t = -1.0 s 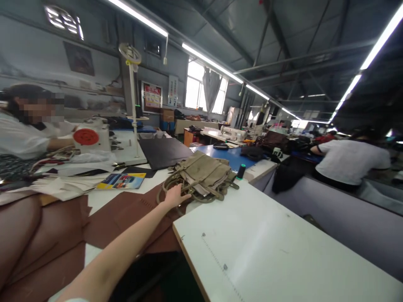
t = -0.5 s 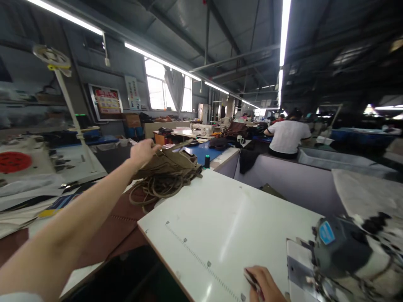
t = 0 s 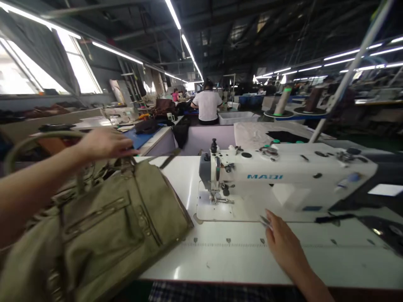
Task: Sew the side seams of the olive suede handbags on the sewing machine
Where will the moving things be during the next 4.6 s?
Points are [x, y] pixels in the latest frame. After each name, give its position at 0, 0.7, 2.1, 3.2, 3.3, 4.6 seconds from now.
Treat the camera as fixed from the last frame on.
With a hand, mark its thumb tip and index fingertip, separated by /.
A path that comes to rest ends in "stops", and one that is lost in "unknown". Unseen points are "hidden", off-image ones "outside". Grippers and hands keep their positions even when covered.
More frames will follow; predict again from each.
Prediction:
olive suede handbag: [104, 226] [136, 242] [139, 240] [132, 244] [132, 245] [131, 248]
pink thread snips: [267, 223] hidden [285, 233] stops
left hand: [134, 144]/[119, 143] [189, 213]/[188, 204] [175, 216]/[172, 216] [181, 210]/[182, 210] [183, 210]/[183, 211] [184, 212]/[182, 208]
right hand: [271, 228]/[265, 215] [261, 228]/[252, 217] [192, 265]/[183, 252] [185, 256]/[176, 242] [186, 254]/[175, 246] [176, 282]/[170, 279]

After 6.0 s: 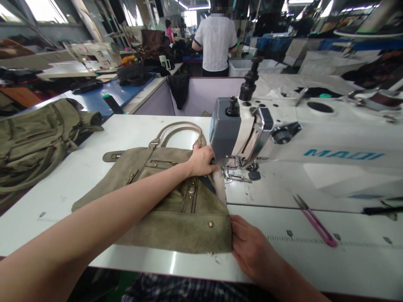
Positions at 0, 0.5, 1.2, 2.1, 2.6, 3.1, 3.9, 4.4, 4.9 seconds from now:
olive suede handbag: [164, 200] [163, 221] [165, 202] [167, 195] [160, 199] [165, 198] [160, 203] [124, 227] [133, 254]
left hand: [216, 168]/[214, 165] [218, 176]/[216, 173] [217, 168]/[218, 164] [215, 162]/[218, 158] [203, 177]/[198, 182] [207, 188]/[216, 195] [186, 235]/[193, 243] outside [189, 253]/[198, 253]
right hand: [231, 240]/[218, 249] [242, 252]/[235, 266] [229, 242]/[215, 252] [228, 233]/[215, 241] [230, 255]/[226, 272] [228, 251]/[227, 269] [221, 255]/[213, 266] [199, 301]/[189, 292] outside/[197, 301]

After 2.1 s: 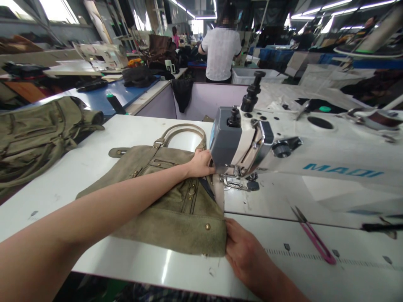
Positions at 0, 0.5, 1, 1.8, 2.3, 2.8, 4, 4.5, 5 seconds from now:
olive suede handbag: [164, 200] [156, 205] [162, 204] [157, 209] [117, 233] [124, 263] [132, 261] [132, 261] [142, 261]
left hand: [214, 168]/[217, 164] [202, 184]/[196, 189] [205, 195]/[213, 203] [181, 244]/[188, 253] outside [183, 265]/[192, 264] [186, 278]/[196, 273] [209, 222]/[224, 208] [203, 231]/[209, 219]
right hand: [224, 244]/[210, 252] [226, 269]/[221, 287] [223, 264]/[222, 283] [216, 267]/[207, 279] outside outside outside outside outside

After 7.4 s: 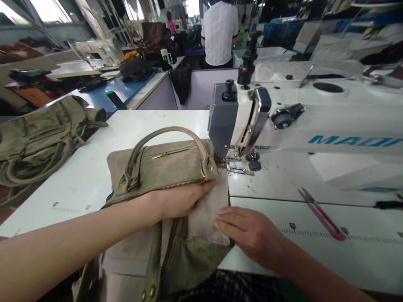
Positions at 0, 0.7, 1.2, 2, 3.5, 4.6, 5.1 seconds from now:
olive suede handbag: [167, 210] [161, 187] [159, 197] [160, 197] [171, 164] [172, 145] [139, 211]
left hand: [192, 197]/[217, 179] [219, 253]/[205, 228] [194, 266]/[206, 246] [179, 281]/[211, 242] [209, 198]/[219, 193] [200, 164]/[205, 160] [119, 280]/[136, 270]
right hand: [226, 228]/[215, 224] [236, 237]/[212, 228] [221, 257]/[210, 255] [221, 257]/[210, 256] [232, 202]/[219, 194] [232, 192]/[223, 179] [233, 192]/[223, 180]

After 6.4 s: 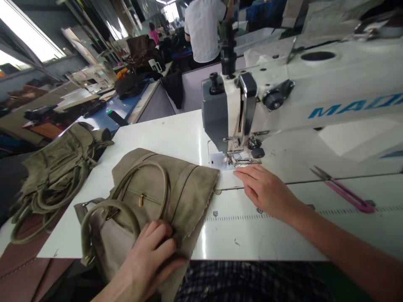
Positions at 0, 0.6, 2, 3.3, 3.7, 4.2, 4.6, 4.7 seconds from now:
olive suede handbag: [154, 214] [151, 211] [123, 209] [109, 204] [128, 246] [109, 261] [119, 266] [123, 253]
left hand: [175, 253]/[170, 259] [139, 259]/[149, 254] [116, 252]/[122, 220] [93, 145]/[86, 141] [162, 199]/[157, 206] [96, 283]/[93, 299] [109, 191]/[103, 196] [135, 173]/[129, 178]
right hand: [246, 182]/[232, 174] [246, 181]/[233, 174] [181, 183]/[165, 183] [158, 249]/[144, 253] [204, 227]/[193, 236] [184, 203]/[166, 200] [169, 143]/[174, 144] [177, 146]/[180, 147]

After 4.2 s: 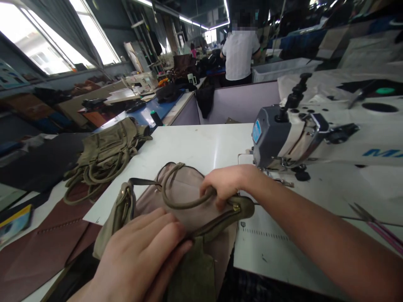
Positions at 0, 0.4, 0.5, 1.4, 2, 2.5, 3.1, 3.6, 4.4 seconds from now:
olive suede handbag: [173, 231] [165, 241] [164, 232] [175, 217] [183, 211] [180, 214] [180, 217] [178, 217] [205, 202]
left hand: [181, 240]/[183, 250] [180, 177]/[172, 179] [187, 167]/[181, 170] [222, 176]/[218, 175] [226, 168]/[229, 164] [233, 189]/[226, 176] [232, 180]/[223, 167] [226, 177]/[224, 174] [255, 168]/[254, 165]
right hand: [222, 203]/[207, 197] [210, 148]/[212, 150] [217, 153]/[217, 154] [226, 244]/[213, 257] [234, 236]/[223, 233] [240, 238]/[223, 235] [238, 259]/[226, 235] [231, 250]/[225, 240] [269, 236]/[255, 228]

